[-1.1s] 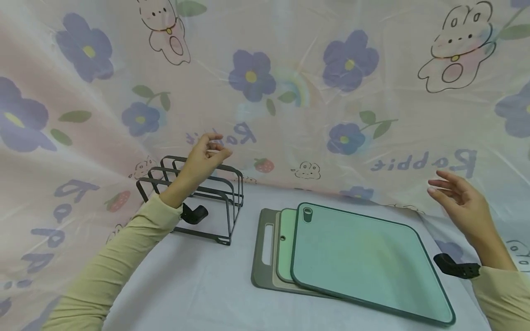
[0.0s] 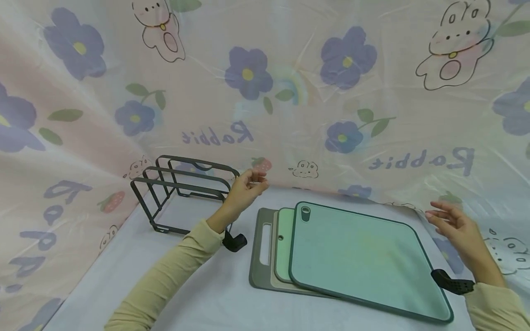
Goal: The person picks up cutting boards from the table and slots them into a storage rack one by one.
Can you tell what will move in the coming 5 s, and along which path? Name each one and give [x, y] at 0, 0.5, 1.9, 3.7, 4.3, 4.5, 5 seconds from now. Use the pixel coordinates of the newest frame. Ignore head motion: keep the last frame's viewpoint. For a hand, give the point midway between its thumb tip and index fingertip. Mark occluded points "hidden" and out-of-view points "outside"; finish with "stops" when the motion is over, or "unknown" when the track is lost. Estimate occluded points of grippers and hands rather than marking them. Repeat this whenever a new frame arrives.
left hand: [270, 179] [277, 193] [292, 225] [301, 232] stops
right hand: [435, 212] [437, 221] [432, 252] [429, 268] [428, 263] [430, 262] [439, 257]

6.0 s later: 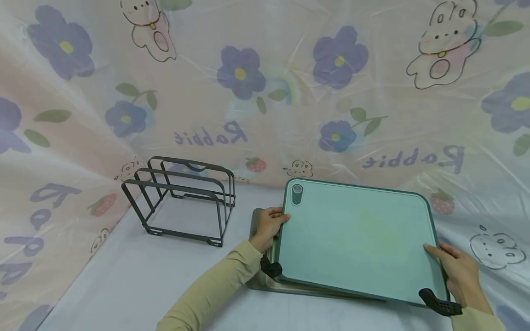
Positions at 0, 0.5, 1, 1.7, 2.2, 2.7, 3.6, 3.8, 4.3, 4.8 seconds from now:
large teal cutting board with dark rim: [360, 239] [358, 229] [359, 216] [361, 197] [362, 181] [355, 166] [320, 143] [310, 141] [295, 135] [280, 131]
left hand: [290, 214] [285, 201] [282, 190] [276, 173] [272, 155] [262, 142] [232, 119] [225, 115] [212, 109] [198, 105]
right hand: [437, 242] [437, 234] [441, 229] [444, 216] [449, 204] [439, 190] [398, 170] [389, 166] [372, 161] [357, 157]

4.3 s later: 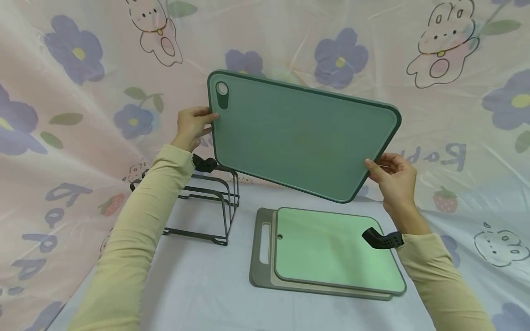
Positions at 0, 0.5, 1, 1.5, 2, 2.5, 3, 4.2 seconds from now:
large teal cutting board with dark rim: [297, 135] [283, 131] [263, 129] [244, 130] [234, 135] [220, 140] [212, 144] [206, 150]
left hand: [216, 110] [203, 107] [186, 106] [169, 108] [159, 113] [147, 120] [138, 126] [135, 140]
right hand: [374, 159] [359, 155] [340, 151] [321, 148] [306, 154] [292, 158] [282, 158] [276, 153]

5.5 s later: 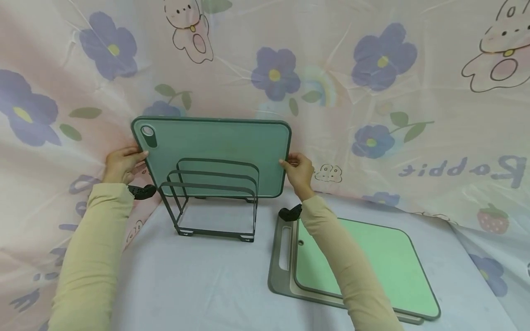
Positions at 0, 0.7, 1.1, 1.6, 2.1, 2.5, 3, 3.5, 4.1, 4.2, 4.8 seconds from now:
left hand: [148, 150] [155, 161] [155, 165] [153, 168] [153, 171] [153, 168] [149, 166] [152, 160] [187, 153] [192, 154] [235, 162]
right hand: [286, 158] [283, 171] [283, 173] [284, 171] [285, 170] [286, 168] [287, 167] [292, 166] [309, 166] [312, 166] [349, 171]

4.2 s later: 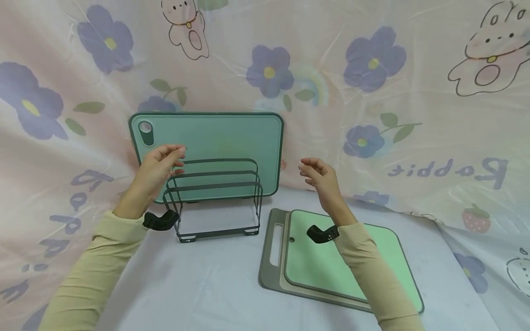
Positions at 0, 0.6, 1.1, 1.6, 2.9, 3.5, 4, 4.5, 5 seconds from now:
left hand: [186, 149] [228, 158] [254, 164] [279, 173] [295, 208] [295, 219] [295, 228] [296, 234] [297, 236]
right hand: [304, 163] [339, 169] [372, 176] [404, 193] [427, 228] [425, 242] [416, 252] [412, 259] [410, 266]

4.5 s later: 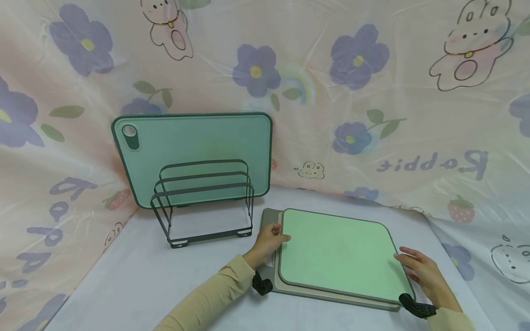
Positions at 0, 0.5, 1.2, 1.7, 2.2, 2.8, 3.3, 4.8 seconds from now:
light green cutting board with gray rim: [342, 254] [342, 254] [343, 255] [344, 251] [345, 250] [345, 250] [345, 247] [362, 223]
left hand: [288, 233] [289, 235] [290, 235] [289, 234] [289, 233] [287, 230] [285, 222] [291, 199]

